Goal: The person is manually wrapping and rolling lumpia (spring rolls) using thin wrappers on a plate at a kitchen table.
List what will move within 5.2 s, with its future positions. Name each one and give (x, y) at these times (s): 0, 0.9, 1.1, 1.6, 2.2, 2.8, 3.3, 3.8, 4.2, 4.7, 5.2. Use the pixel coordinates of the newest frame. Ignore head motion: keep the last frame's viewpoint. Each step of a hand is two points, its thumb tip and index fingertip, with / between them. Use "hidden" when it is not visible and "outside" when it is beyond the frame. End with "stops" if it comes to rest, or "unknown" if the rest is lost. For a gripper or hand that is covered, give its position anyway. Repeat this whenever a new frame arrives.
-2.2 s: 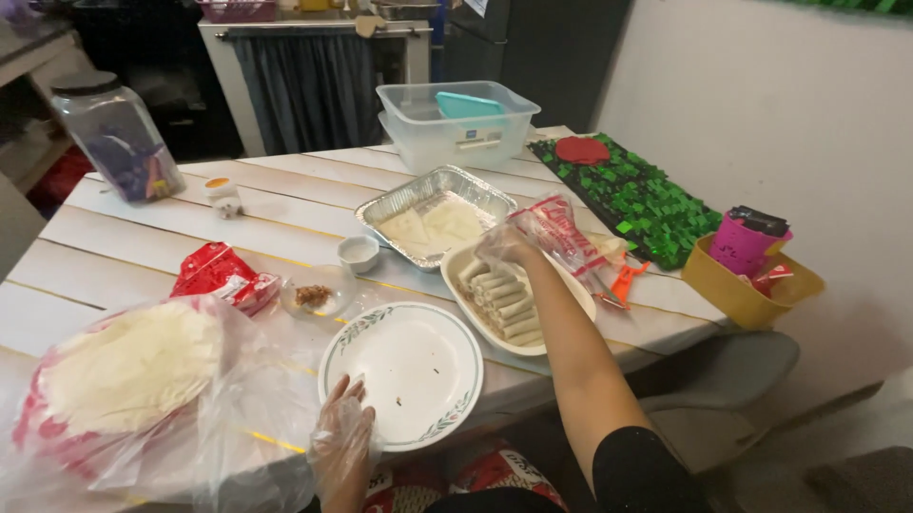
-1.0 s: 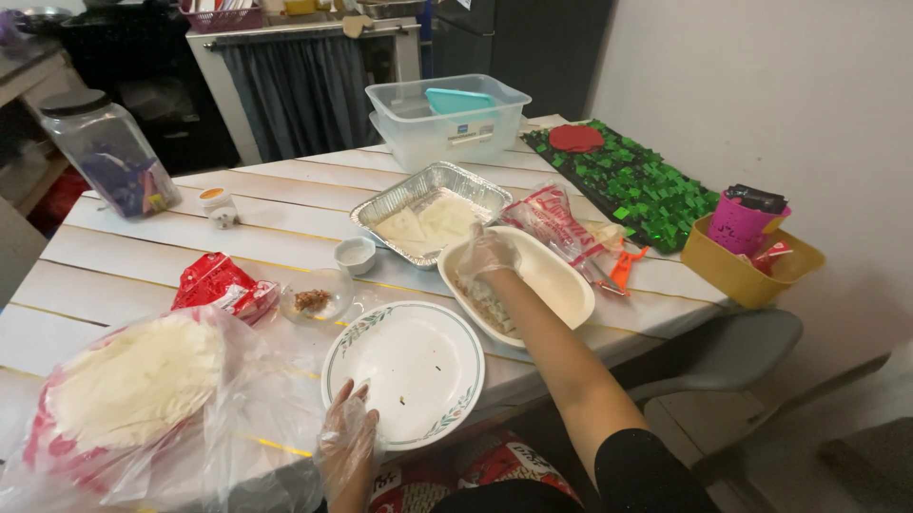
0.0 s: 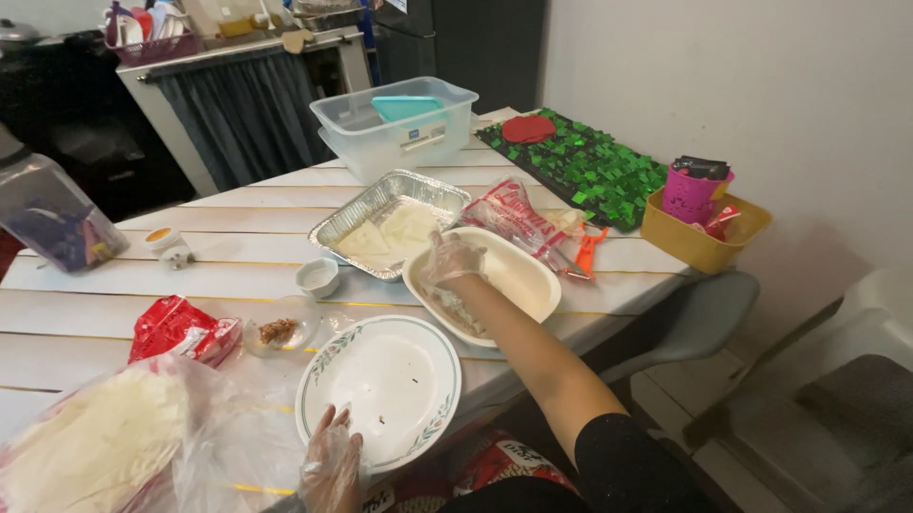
left hand: (356, 437)/(330, 409) (359, 448)/(336, 416) (358, 448)/(335, 415) (289, 435)/(258, 417) (300, 389)/(305, 395) (305, 391)/(293, 384) stops
right hand: (430, 275)/(435, 231) (434, 286)/(435, 232) (442, 285)/(440, 231) (471, 318)/(477, 286) (497, 354)/(497, 338) (498, 363)/(494, 342) stops

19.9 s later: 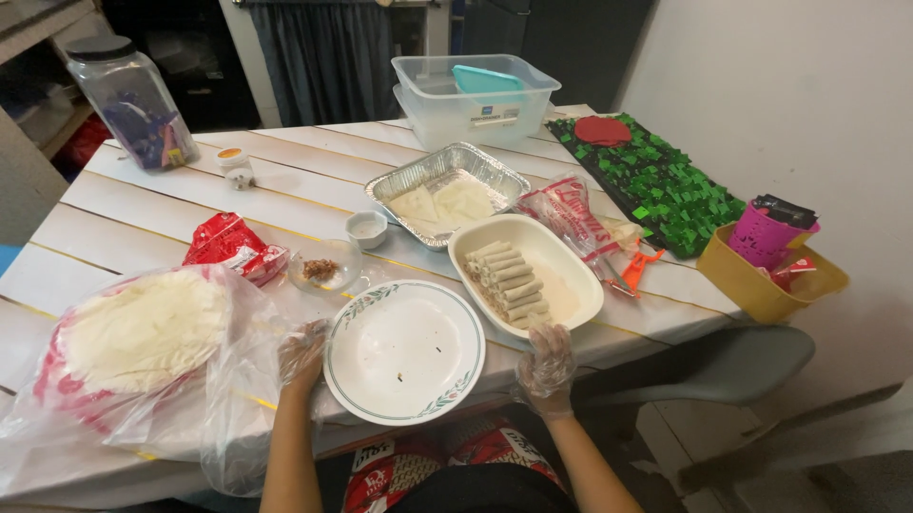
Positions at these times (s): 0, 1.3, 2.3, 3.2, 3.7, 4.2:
left hand: (330, 340)/(325, 330) (334, 334)/(330, 324) (333, 337)/(331, 330) (331, 336)/(330, 325) (335, 326)/(328, 319) (354, 318)/(361, 304)
right hand: (532, 351)/(531, 329) (530, 351)/(531, 329) (531, 352)/(531, 328) (530, 351)/(531, 327) (524, 350)/(528, 324) (537, 241)/(534, 237)

